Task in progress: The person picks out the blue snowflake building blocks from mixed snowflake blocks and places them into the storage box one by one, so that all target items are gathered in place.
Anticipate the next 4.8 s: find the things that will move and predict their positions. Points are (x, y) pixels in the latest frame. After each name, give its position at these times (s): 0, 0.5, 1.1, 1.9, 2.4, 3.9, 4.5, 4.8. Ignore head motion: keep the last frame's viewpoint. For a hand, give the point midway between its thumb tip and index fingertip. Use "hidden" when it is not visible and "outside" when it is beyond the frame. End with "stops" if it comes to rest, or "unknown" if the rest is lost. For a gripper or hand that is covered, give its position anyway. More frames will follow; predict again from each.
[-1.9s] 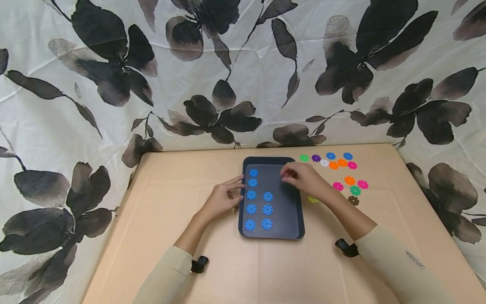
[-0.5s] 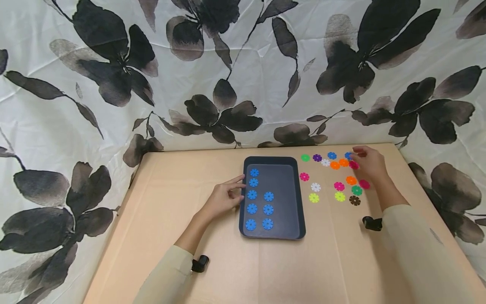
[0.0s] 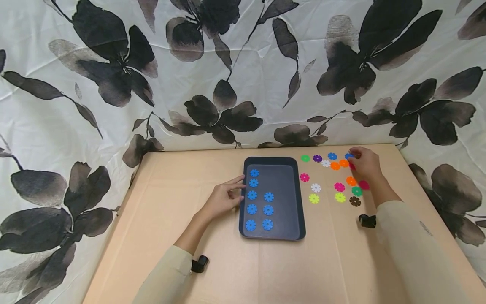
blue snowflake block: (349, 156) (351, 157) (354, 159) (332, 159) (308, 162) (269, 181) stops
right hand: (351, 154) (350, 157) (354, 158) (332, 159) (307, 161) (267, 179) stops

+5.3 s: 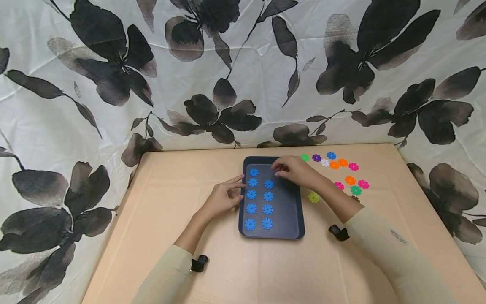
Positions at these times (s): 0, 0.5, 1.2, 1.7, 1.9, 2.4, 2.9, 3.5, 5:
blue snowflake block: (331, 155) (331, 155) (331, 155) (331, 156) (332, 156) (333, 157) (332, 156) (324, 155) (270, 170)
right hand: (273, 172) (300, 161) (333, 153) (333, 155) (332, 156) (333, 157) (335, 155) (326, 154) (271, 166)

